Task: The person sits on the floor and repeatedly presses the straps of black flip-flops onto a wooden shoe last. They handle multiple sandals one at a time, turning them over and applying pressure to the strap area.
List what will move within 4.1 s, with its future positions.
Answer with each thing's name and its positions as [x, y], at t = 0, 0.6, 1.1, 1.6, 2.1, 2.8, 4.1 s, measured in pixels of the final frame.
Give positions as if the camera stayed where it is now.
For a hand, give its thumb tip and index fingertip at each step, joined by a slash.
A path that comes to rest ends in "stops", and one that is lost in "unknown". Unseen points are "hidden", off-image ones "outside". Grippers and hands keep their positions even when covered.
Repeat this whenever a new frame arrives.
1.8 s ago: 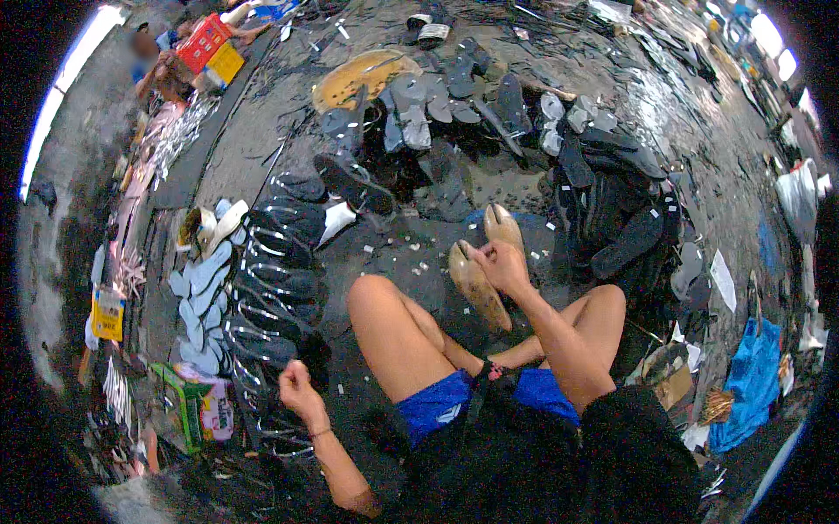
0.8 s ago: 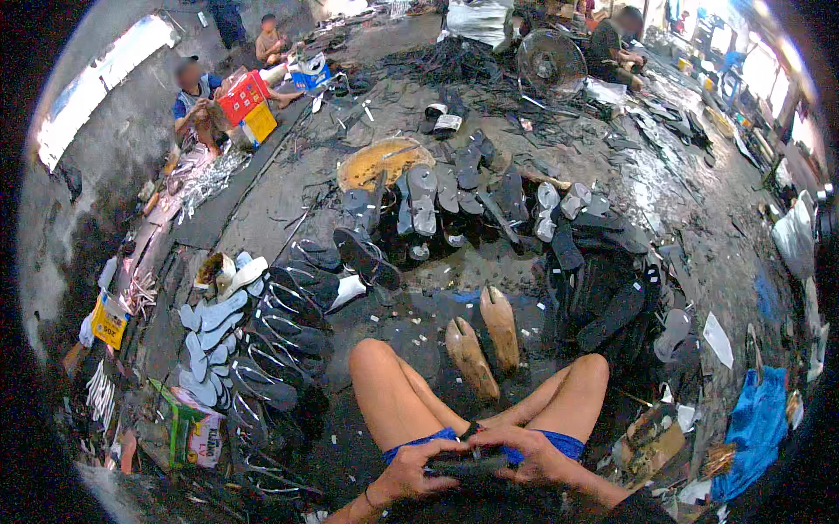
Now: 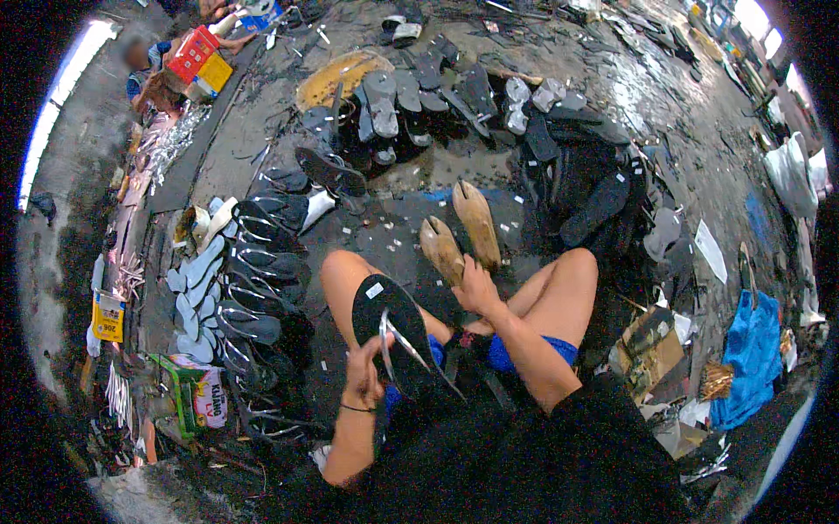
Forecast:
wooden shoe last: [446, 254] [431, 341] [409, 282] [419, 299] [396, 369] [518, 373] hidden
black flip-flop with silver straps: [397, 338] [399, 318] [390, 275] [396, 291] [410, 339] [505, 352] [472, 295]
left hand: [392, 335]/[392, 318] [375, 322]/[415, 309] [392, 310]/[419, 298] [393, 300]/[418, 299] [420, 361]/[421, 343] [455, 366]/[451, 371] [436, 376]/[423, 336]
right hand: [449, 281]/[465, 251] [452, 386]/[462, 339] [425, 342]/[444, 295] [433, 382]/[451, 319] [454, 393]/[431, 407] [561, 392]/[495, 333] [467, 374]/[479, 308]

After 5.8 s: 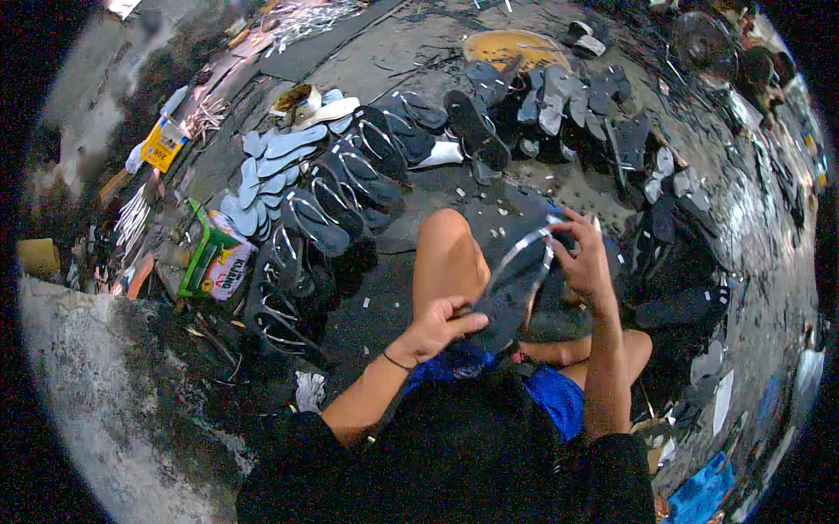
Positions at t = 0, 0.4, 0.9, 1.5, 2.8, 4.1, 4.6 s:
wooden shoe last: [573, 291] [573, 291] [573, 291] [573, 291] [573, 291] [528, 272] [518, 299]
black flip-flop with silver straps: [514, 282] [373, 154] stops
black flip-flop with silver straps: hidden hidden [656, 170] [483, 296] [433, 306] [494, 244] [482, 275]
left hand: [484, 323]/[489, 312] [364, 183]/[365, 185] [379, 227]/[368, 218] [540, 288]/[536, 265] [467, 318]/[472, 298] [505, 293]/[503, 273] [526, 301]/[506, 262]
right hand: [552, 240]/[558, 224] [550, 263]/[555, 255] [623, 201]/[633, 190] [558, 332]/[574, 316] [498, 284]/[519, 265] [512, 336]/[557, 301] [493, 372]/[544, 324]

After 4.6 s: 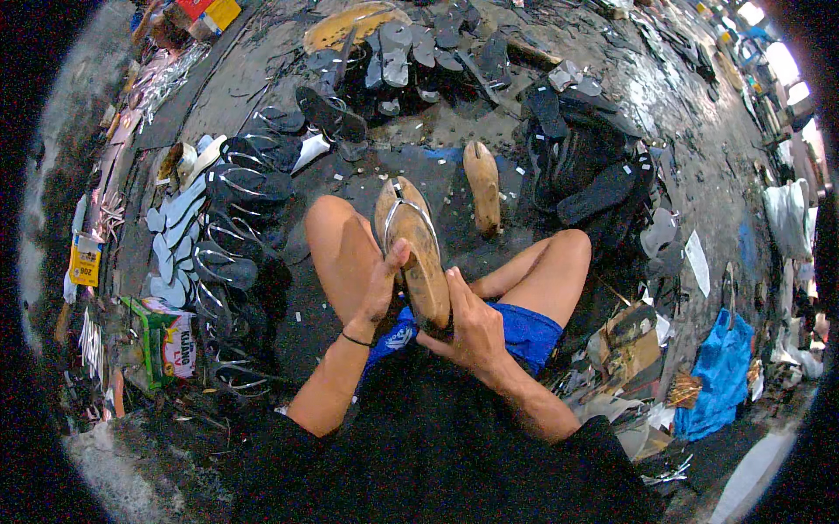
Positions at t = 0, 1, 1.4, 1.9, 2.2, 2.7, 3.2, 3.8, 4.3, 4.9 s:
wooden shoe last: [414, 255] [381, 242] [475, 279] [514, 357] [511, 344] hidden hidden [449, 256] [445, 213] [445, 213]
black flip-flop with silver straps: [400, 249] [348, 215] [446, 249] [479, 331] [471, 319] [460, 257] [440, 276] [353, 223] [390, 237] [246, 216]
black flip-flop with silver straps: [330, 114] [330, 114] [330, 114] [330, 114] [330, 114] [330, 114] [330, 114] [330, 114] [330, 114] [325, 130]
left hand: [420, 255]/[397, 226] [400, 323]/[342, 230] [462, 330]/[410, 253] [449, 362]/[455, 369] [431, 379]/[438, 376] [421, 337]/[404, 283] [407, 338]/[407, 301] [297, 201]/[343, 176] [361, 250]/[377, 240] [310, 186]/[268, 176]
right hand: [426, 335]/[454, 268] [432, 357]/[450, 278] [499, 361]/[450, 292] [553, 378]/[501, 339] [546, 394]/[490, 349] [444, 334]/[458, 281] [422, 341]/[459, 276] [467, 282]/[470, 259] [392, 192]/[395, 173] [363, 198]/[368, 182]

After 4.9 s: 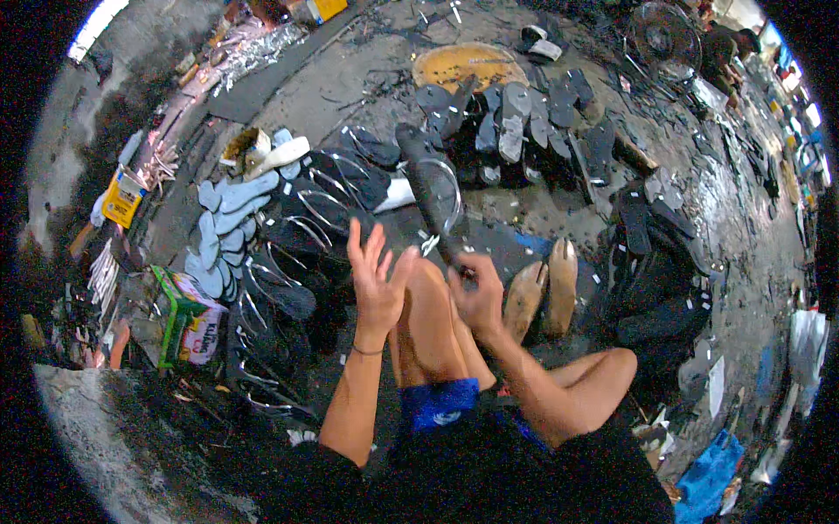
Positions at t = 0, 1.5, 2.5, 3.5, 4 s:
wooden shoe last: [560, 287] [560, 287] [566, 289] [470, 355] [491, 380]
black flip-flop with silver straps: [433, 194] [509, 481] [497, 396] [453, 347] [529, 380]
left hand: [408, 259]/[360, 225] [479, 492]/[501, 471] [500, 394]/[512, 369] [432, 328]/[482, 326] [428, 354]/[494, 343]
right hand: [450, 275]/[460, 260] [530, 510]/[514, 475] [561, 311]/[573, 297] [468, 408]/[504, 374] [494, 446]/[540, 384]

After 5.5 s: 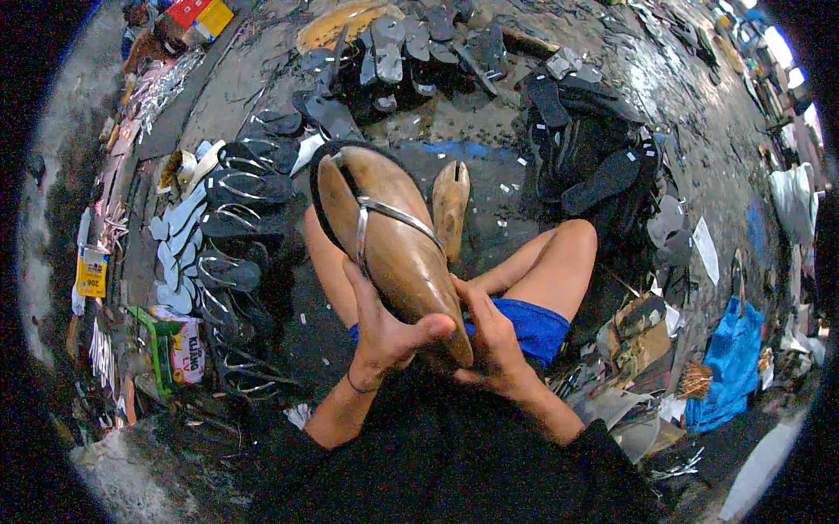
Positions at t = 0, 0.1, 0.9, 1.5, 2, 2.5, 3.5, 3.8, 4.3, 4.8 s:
wooden shoe last: [391, 246] [402, 244] [524, 350] [464, 282] [422, 236] [492, 216] [497, 201] stops
black flip-flop with silver straps: [361, 223] [370, 224] [493, 320] [447, 269] [382, 233] [394, 189] [234, 368] stops
black flip-flop with silver straps: [328, 117] [328, 117] [328, 117] [328, 117] [328, 117] [328, 117] [328, 117] [328, 117] [382, 223] [400, 303]
left hand: [448, 325]/[359, 237] [464, 336]/[364, 241] [443, 382]/[441, 403] [417, 333]/[411, 291] [358, 231]/[372, 227] [346, 131]/[405, 137] [235, 373]/[228, 377] [271, 341]/[270, 341] [382, 220]/[363, 190] [423, 381]/[423, 352]
right hand: [432, 372]/[460, 268] [436, 389]/[461, 265] [573, 378]/[496, 339] [431, 332]/[453, 271] [433, 301]/[462, 239] [492, 248]/[509, 216] [392, 195]/[394, 181] [366, 175]/[358, 167] [455, 302]/[459, 269] [484, 380]/[437, 343]

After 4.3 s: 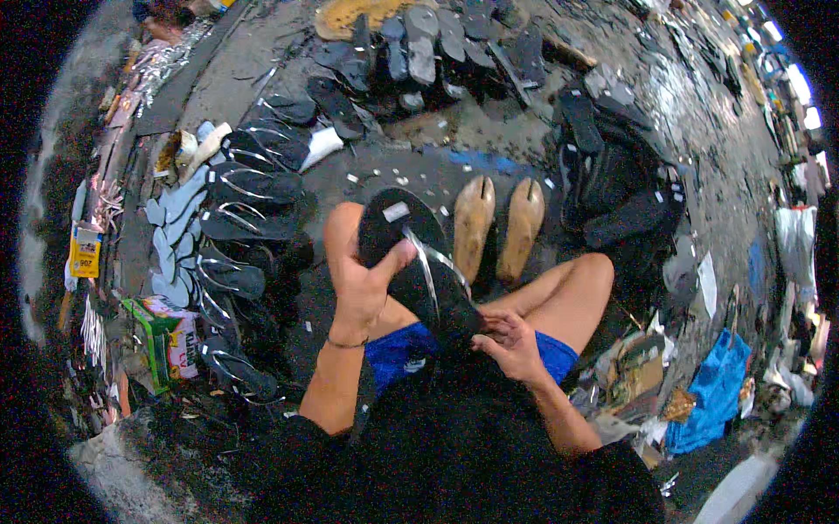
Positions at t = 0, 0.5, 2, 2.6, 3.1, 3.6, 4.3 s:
wooden shoe last: [472, 229] [472, 229] [423, 344] [438, 271] [444, 326] [433, 394] [516, 359]
black flip-flop with silver straps: [417, 269] [447, 411] [391, 306] [434, 231] [436, 275] [464, 345] [440, 293]
left hand: [411, 255]/[390, 215] [446, 425]/[449, 401] [366, 311]/[406, 289] [436, 287]/[439, 266] [445, 342]/[437, 285] [402, 462]/[407, 378] [511, 407]/[424, 288]
right hand: [474, 336]/[480, 301] [502, 424]/[466, 397] [439, 375]/[459, 325] [445, 331]/[476, 275] [454, 375]/[464, 330] [488, 421]/[470, 438] [502, 441]/[475, 340]

